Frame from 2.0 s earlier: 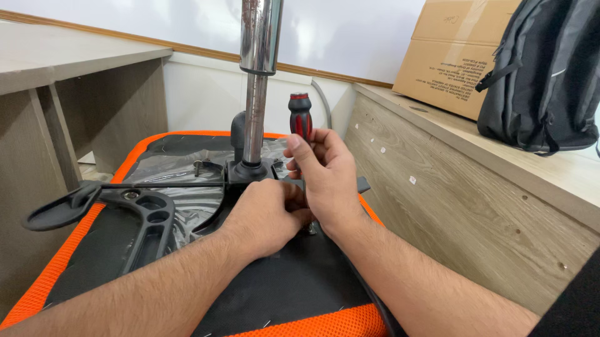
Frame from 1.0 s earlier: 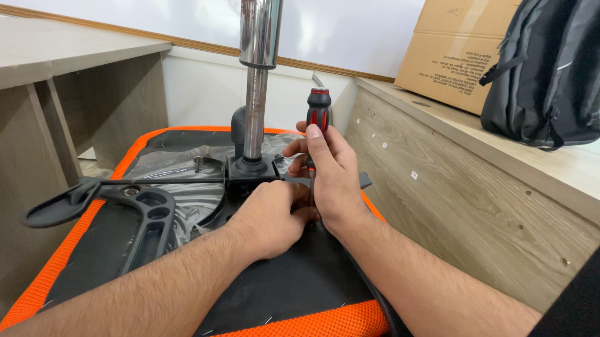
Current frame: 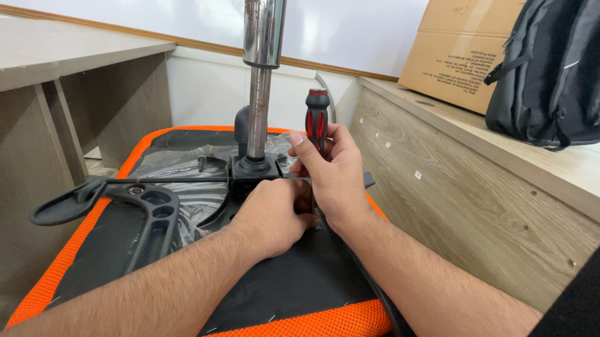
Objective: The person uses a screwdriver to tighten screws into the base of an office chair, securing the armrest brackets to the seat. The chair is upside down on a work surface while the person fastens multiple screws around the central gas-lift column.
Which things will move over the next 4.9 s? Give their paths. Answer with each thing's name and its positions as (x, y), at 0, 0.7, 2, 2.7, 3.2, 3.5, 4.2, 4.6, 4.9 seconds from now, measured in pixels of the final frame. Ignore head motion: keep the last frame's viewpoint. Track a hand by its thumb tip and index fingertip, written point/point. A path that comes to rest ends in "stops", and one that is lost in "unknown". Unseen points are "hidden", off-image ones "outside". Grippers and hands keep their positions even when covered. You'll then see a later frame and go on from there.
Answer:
left hand: (312, 223)/(311, 211) (312, 226)/(307, 210) (313, 214)/(312, 209) (313, 221)/(306, 214) (316, 219)/(309, 212) (316, 211)/(312, 211) (317, 211)/(313, 209) (315, 215)/(309, 214) (315, 222)/(311, 212)
right hand: (299, 136)/(305, 135) (295, 133)/(301, 136) (296, 139)/(296, 138) (300, 135)/(294, 141) (294, 143)/(294, 141) (311, 134)/(299, 132) (314, 109)/(299, 119) (297, 80)/(314, 118) (280, 97)/(303, 127)

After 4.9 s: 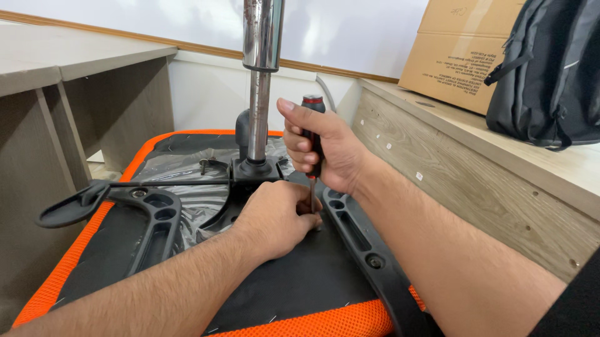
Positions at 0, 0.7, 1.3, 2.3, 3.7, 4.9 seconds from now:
red and black screwdriver: (314, 154) (321, 154) (318, 157) (322, 158) (325, 157) (330, 158)
right hand: (283, 100)/(305, 129) (295, 98)/(320, 129) (291, 95)/(317, 126) (298, 102)/(317, 127) (302, 101)/(319, 127) (314, 101)/(331, 124)

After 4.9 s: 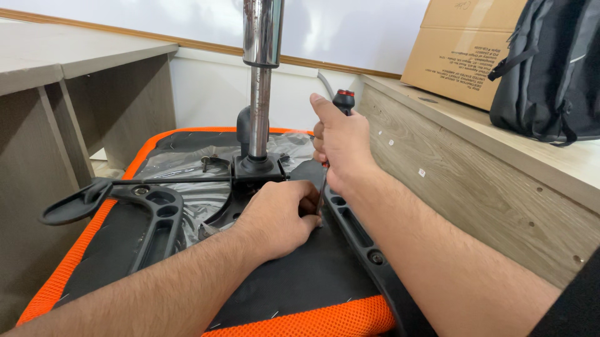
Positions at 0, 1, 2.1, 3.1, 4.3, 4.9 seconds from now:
red and black screwdriver: (331, 154) (321, 154) stops
right hand: (315, 96)/(332, 119) (301, 100)/(313, 124) (286, 94)/(304, 124) (301, 90)/(321, 121) (299, 90)/(301, 117) (299, 96)/(310, 123)

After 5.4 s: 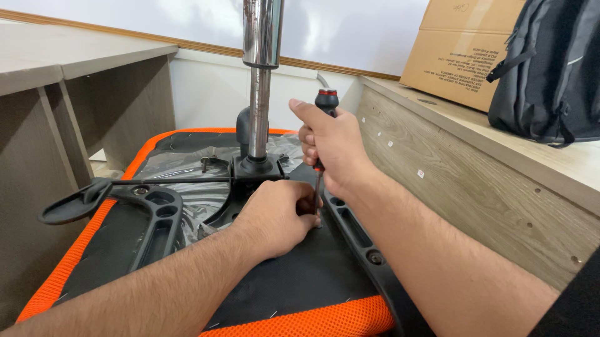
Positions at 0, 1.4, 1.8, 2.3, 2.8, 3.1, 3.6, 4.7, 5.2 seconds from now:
right hand: (294, 103)/(316, 124) (300, 123)/(325, 135) (297, 114)/(317, 129) (293, 120)/(318, 134) (291, 95)/(320, 122) (306, 96)/(331, 122) (293, 110)/(319, 122) (304, 99)/(331, 124) (304, 99)/(331, 125)

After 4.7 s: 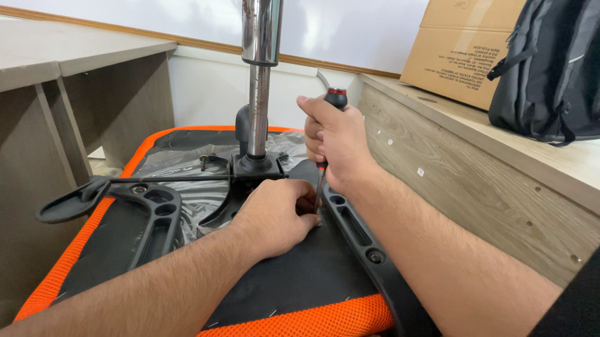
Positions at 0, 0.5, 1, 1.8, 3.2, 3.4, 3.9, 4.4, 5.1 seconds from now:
right hand: (303, 99)/(330, 123) (304, 99)/(331, 125) (313, 92)/(313, 117) (305, 93)/(309, 123) (289, 96)/(315, 125) (305, 91)/(321, 118) (295, 96)/(316, 120) (299, 96)/(321, 125) (290, 97)/(315, 127)

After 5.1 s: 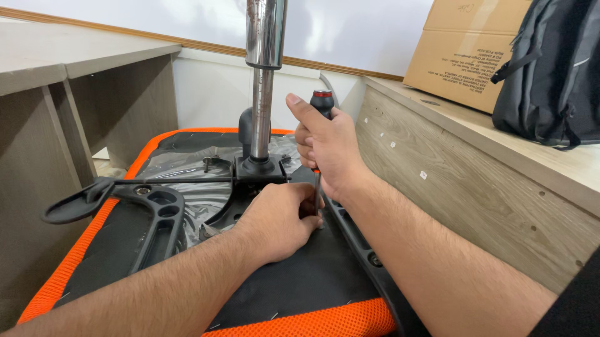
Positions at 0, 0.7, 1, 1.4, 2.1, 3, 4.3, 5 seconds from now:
left hand: (317, 223)/(314, 214) (317, 222)/(314, 211) (318, 223)/(313, 210) (318, 225)/(314, 213) (321, 211)/(319, 206) stops
right hand: (292, 98)/(317, 128) (288, 99)/(316, 130) (310, 99)/(324, 121) (307, 115)/(328, 130) (314, 117)/(323, 129) (307, 110)/(335, 134) (310, 99)/(326, 130) (304, 111)/(315, 130)

